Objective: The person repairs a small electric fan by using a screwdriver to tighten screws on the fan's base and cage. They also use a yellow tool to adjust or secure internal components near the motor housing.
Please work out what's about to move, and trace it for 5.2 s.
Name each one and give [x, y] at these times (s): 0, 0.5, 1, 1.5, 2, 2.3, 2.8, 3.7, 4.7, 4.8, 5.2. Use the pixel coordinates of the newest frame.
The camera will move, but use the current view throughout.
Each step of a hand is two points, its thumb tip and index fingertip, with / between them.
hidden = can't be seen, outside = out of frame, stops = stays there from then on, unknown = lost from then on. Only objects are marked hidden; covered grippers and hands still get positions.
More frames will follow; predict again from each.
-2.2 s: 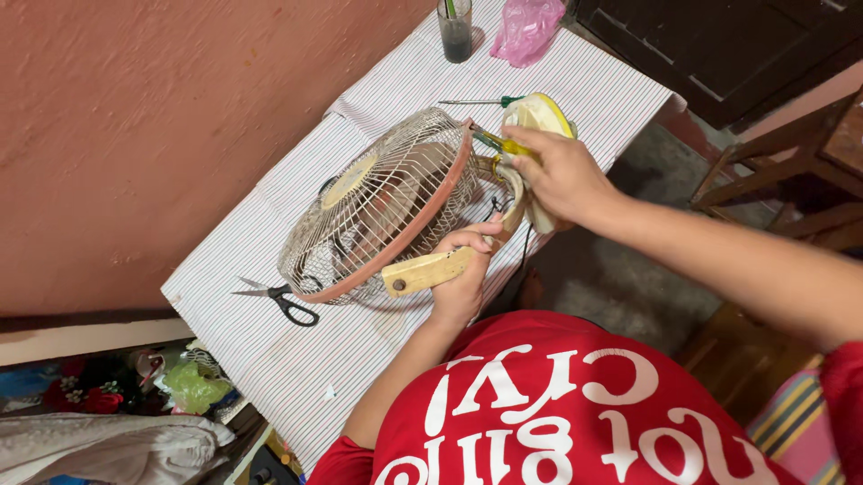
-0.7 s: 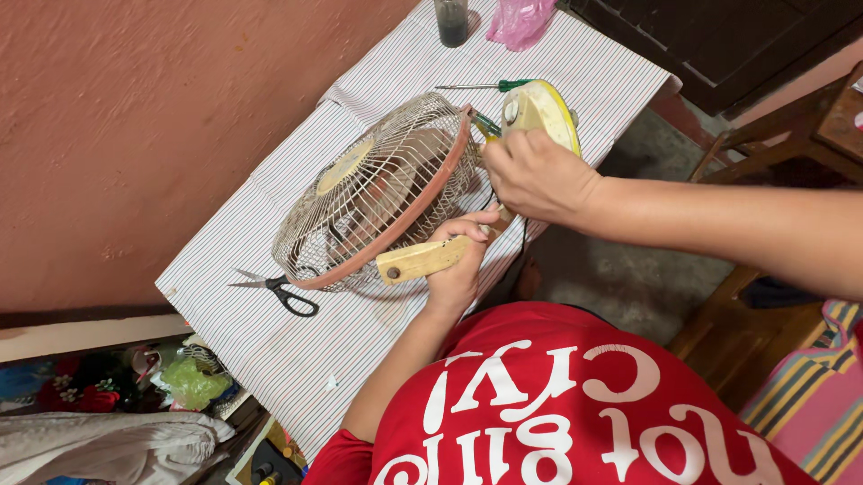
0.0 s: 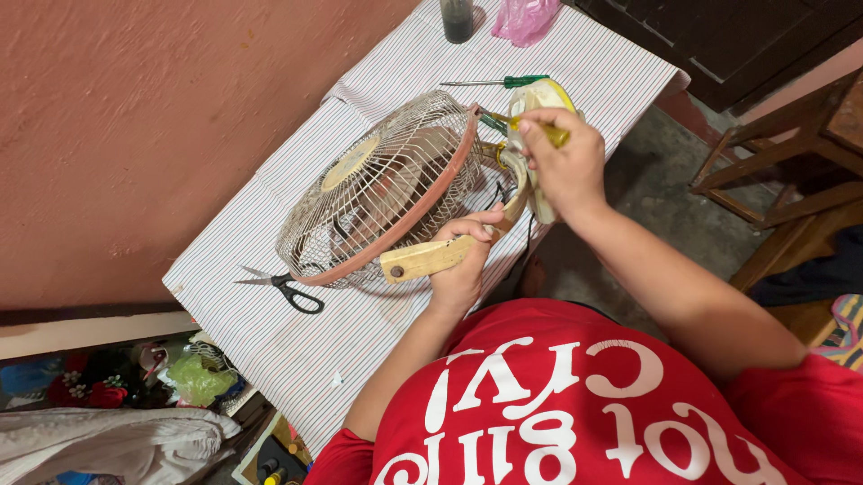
yellow-handled tool: [526, 127] [517, 132] [519, 130] [515, 127] [509, 135] [505, 140] [499, 147] hidden [523, 136] [523, 137] [515, 133]
right hand: [525, 124]/[522, 121] [514, 132]/[516, 126] [516, 131]/[519, 126] [508, 130]/[512, 125] [489, 137]/[488, 134] [507, 161]/[516, 151] [487, 161]/[503, 137] [525, 152]/[525, 142] [518, 145]/[526, 133] [516, 145]/[524, 133] [513, 150]/[515, 137]

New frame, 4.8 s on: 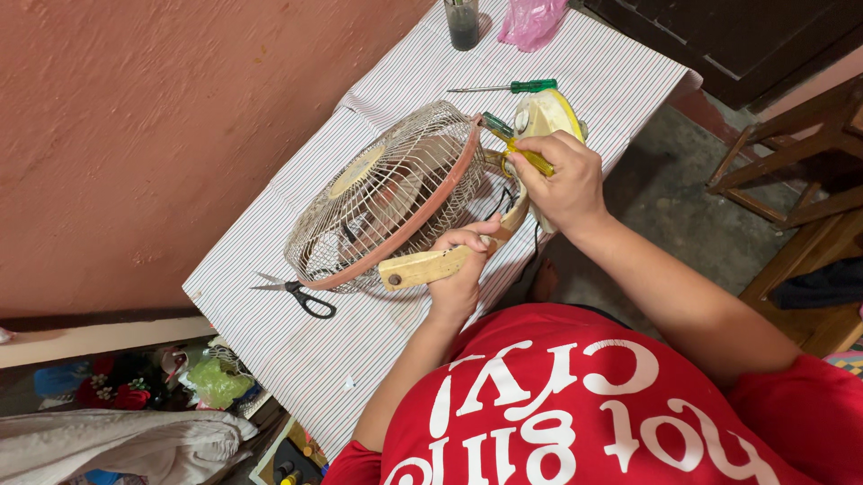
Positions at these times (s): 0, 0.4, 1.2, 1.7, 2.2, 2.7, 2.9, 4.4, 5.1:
yellow-handled tool: [519, 150] [511, 146] [507, 145] [506, 146] hidden hidden hidden hidden [501, 156]
right hand: [513, 158]/[520, 146] [509, 163]/[511, 150] [512, 169]/[505, 160] [511, 167]/[505, 159] [497, 133]/[504, 133] [500, 169]/[504, 154] [509, 173]/[506, 154] [531, 161]/[532, 152] [490, 163]/[495, 146]

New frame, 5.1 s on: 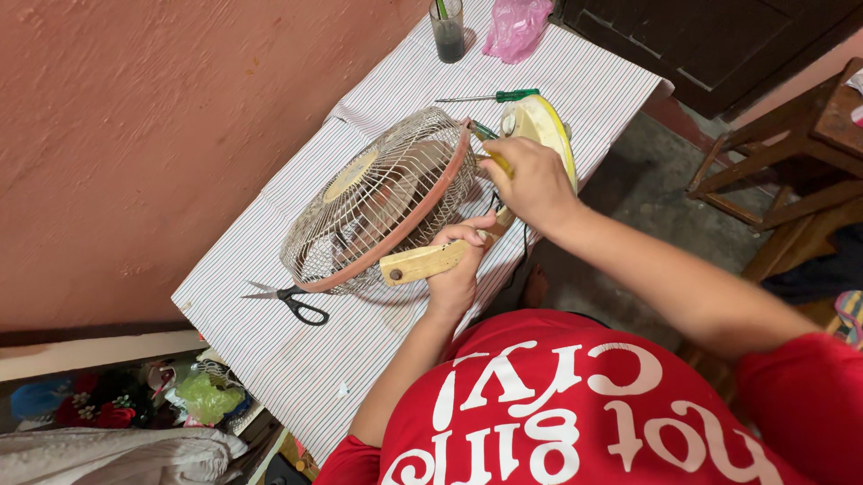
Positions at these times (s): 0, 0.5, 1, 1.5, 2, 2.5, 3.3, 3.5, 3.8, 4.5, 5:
yellow-handled tool: [495, 156] [505, 155] [521, 146] [517, 150] [500, 146] [499, 149] [498, 153] [498, 158] [504, 193] [487, 173] [481, 181]
left hand: [479, 237]/[478, 241] [480, 239]/[477, 243] [483, 240]/[480, 246] [484, 241]/[482, 246] [484, 240]/[482, 243] [480, 239]/[477, 242] [499, 268]/[495, 245] [511, 338]/[505, 320] [526, 221]/[486, 230] [504, 195]/[482, 200] [491, 196]/[477, 214]
right hand: [484, 164]/[489, 147] [506, 183]/[501, 160] [523, 148]/[536, 147] [516, 149]/[527, 149] [496, 153]/[506, 141] [500, 144]/[492, 128] [491, 164]/[507, 155] [489, 176]/[507, 168] [496, 195]/[515, 188] [509, 183]/[498, 173] [482, 183]/[470, 198]

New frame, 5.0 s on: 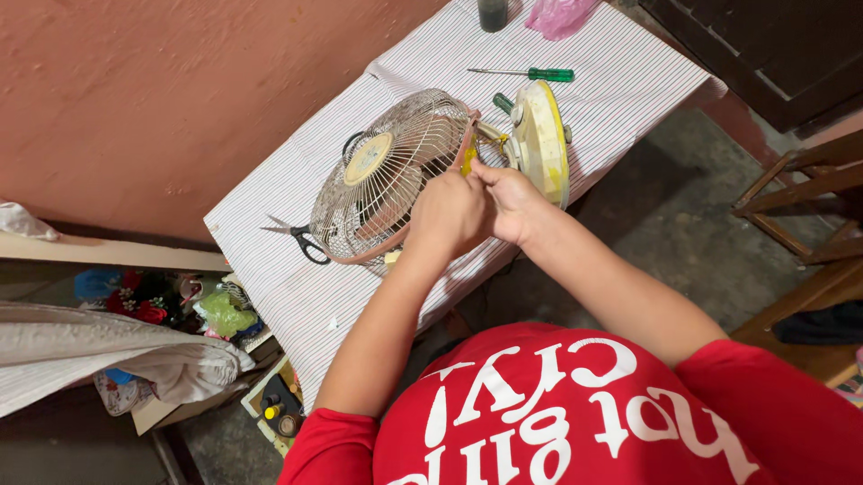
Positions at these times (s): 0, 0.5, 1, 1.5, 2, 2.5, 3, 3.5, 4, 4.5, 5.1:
yellow-handled tool: [469, 159] [465, 170] [465, 170] [464, 171] [463, 173] [456, 186] [465, 182] [469, 186] [467, 184] [470, 181] [474, 178]
left hand: [471, 175]/[460, 190] [459, 162]/[468, 182] [459, 151]/[433, 192] [498, 179]/[472, 189] [477, 155]/[469, 175] [477, 169]/[458, 177] [477, 153]/[467, 180] [483, 157]/[466, 184] stops
right hand: [473, 161]/[459, 174] [468, 147]/[480, 178] [464, 165]/[457, 169] [471, 186]/[467, 186] [472, 178]/[461, 179] [463, 174]/[461, 172] [470, 170]/[463, 175] [478, 174]/[468, 181] [479, 173]/[469, 178] stops

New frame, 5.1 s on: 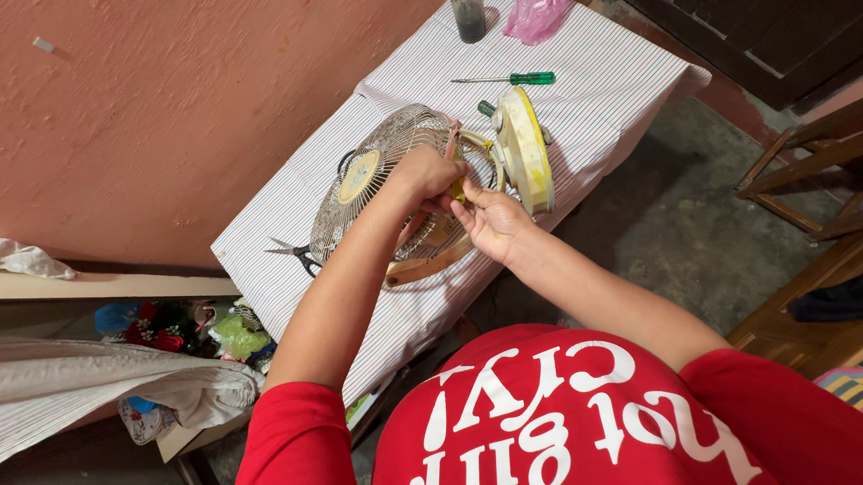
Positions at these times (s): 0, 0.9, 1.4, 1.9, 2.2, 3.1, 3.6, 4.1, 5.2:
left hand: [468, 165]/[454, 189] [471, 167]/[459, 189] [471, 167]/[459, 189] [476, 171]/[458, 196] [467, 183]/[466, 192] [472, 168]/[468, 186] [472, 165]/[465, 188] [474, 158]/[465, 186] [465, 175]/[466, 190]

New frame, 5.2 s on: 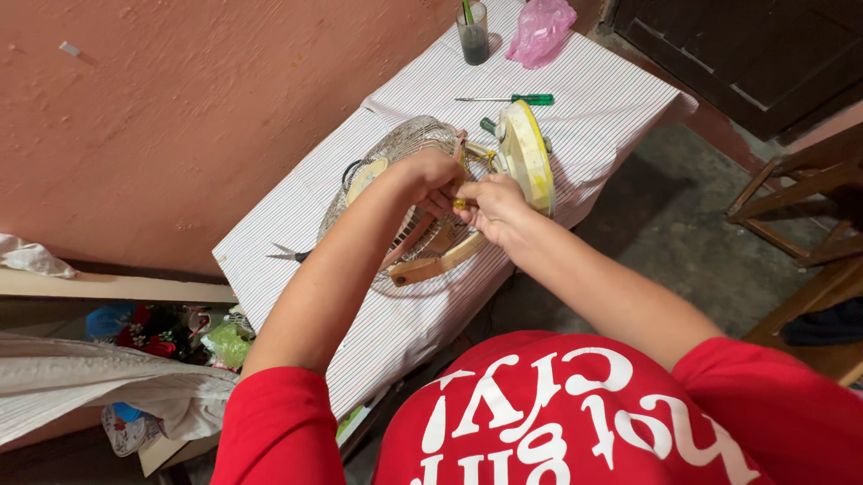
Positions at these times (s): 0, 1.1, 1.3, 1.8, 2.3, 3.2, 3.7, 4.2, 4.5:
yellow-handled tool: [460, 199] [454, 170] [458, 171] [465, 175] [467, 173] [465, 169] [464, 169] [465, 173] [462, 165]
left hand: [465, 174]/[466, 189] [460, 171]/[448, 145] [457, 173]/[456, 147] [464, 177]/[480, 181] [468, 173]/[475, 168] [469, 173]/[473, 164] [466, 170]/[471, 162] [465, 163]/[457, 141] [460, 169]/[453, 143]
right hand: [460, 188]/[468, 185] [465, 211]/[463, 202] [466, 218]/[464, 210] [472, 213]/[469, 203] [471, 204]/[475, 201] [473, 200]/[475, 199] [471, 197]/[472, 196] [466, 189]/[477, 187] [468, 200]/[465, 183]

